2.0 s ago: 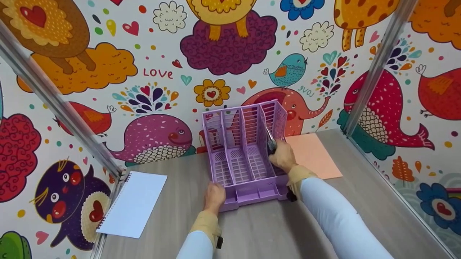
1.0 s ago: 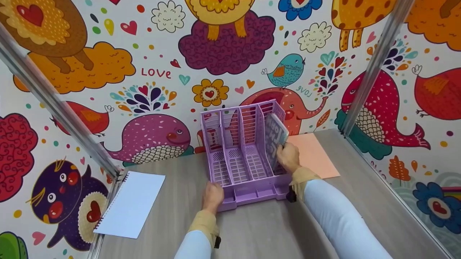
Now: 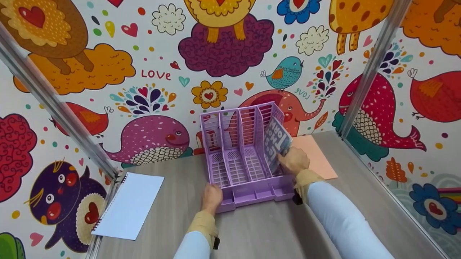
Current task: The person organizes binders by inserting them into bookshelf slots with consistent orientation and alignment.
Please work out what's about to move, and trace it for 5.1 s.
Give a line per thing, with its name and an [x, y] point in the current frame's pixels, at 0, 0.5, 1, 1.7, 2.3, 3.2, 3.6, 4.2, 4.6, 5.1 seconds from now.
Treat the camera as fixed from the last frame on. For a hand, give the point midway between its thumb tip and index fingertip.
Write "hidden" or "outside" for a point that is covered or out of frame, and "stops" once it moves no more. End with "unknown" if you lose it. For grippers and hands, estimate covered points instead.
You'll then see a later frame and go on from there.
left hand: [214, 189] [214, 189] [213, 188] [210, 186] [205, 187] [192, 200] [186, 206] [164, 213] [148, 220] [151, 225]
right hand: [283, 158] [280, 157] [273, 158] [263, 162] [245, 171] [221, 187] [208, 195] [198, 212] [196, 215] [194, 216]

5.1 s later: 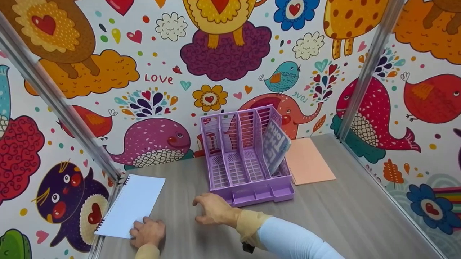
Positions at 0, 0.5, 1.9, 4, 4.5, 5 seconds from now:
light blue spiral notebook: [131, 206] [133, 206] [146, 210] [157, 210] [159, 211] [162, 210]
left hand: [152, 225] [156, 225] [178, 224] [148, 215] [149, 216] [152, 217]
right hand: [195, 216] [193, 217] [193, 218] [174, 231] [166, 241] [168, 247]

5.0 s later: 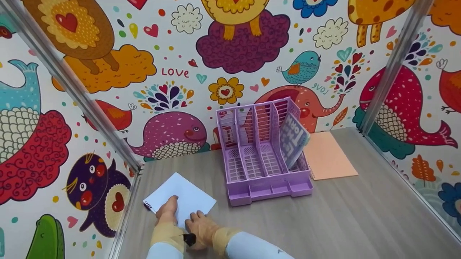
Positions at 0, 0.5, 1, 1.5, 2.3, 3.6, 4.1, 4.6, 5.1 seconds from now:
light blue spiral notebook: [179, 201] [186, 200] [187, 200] [187, 197] [180, 197] [181, 161] [190, 146] [204, 138] [223, 135]
left hand: [170, 208] [169, 208] [170, 213] [173, 210] [160, 199] [181, 167] [195, 157] [210, 152] [215, 162]
right hand: [186, 237] [190, 245] [189, 234] [194, 225] [196, 223] [199, 196] unknown

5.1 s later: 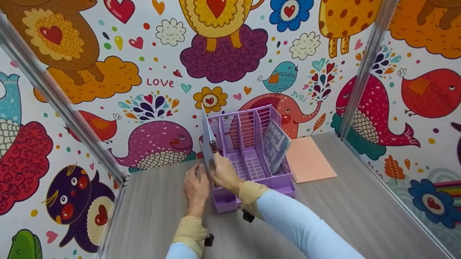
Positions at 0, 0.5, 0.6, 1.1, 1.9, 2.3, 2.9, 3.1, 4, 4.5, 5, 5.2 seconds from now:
light blue spiral notebook: [208, 142] [213, 138] [214, 138] [224, 131] [241, 127] [252, 126] [260, 127] [259, 128] [264, 128] [262, 130] stops
left hand: [201, 169] [206, 182] [207, 185] [212, 187] stops
right hand: [210, 159] [217, 164] [218, 164] [224, 154] [241, 149] [252, 150] [259, 152] [259, 153] [263, 144] [264, 144] [264, 149] [264, 154]

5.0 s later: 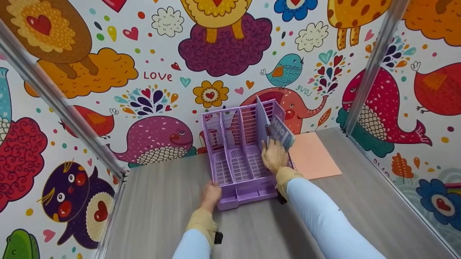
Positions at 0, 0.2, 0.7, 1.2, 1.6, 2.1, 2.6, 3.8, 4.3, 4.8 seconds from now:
light blue spiral notebook: [264, 128] [264, 128] [264, 136] stops
left hand: [214, 186] [215, 186] [215, 187] [215, 186] [215, 187] [215, 187] [216, 187] [268, 173] [286, 183] [289, 186]
right hand: [266, 145] [266, 150] [268, 158] [267, 162] [267, 164] [270, 166] [284, 158] [299, 166] [299, 171] [300, 175]

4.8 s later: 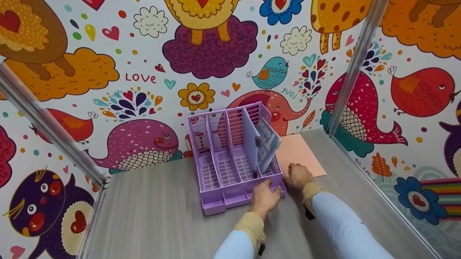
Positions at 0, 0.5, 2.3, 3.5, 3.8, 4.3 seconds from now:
peach spiral notebook: [300, 155] [300, 157] [301, 160] [301, 161] [303, 163] [306, 165]
left hand: [276, 188] [280, 187] [291, 180] [291, 178] [292, 179] [295, 177]
right hand: [286, 176] [291, 181] [294, 177] [296, 182] [297, 184] [301, 191]

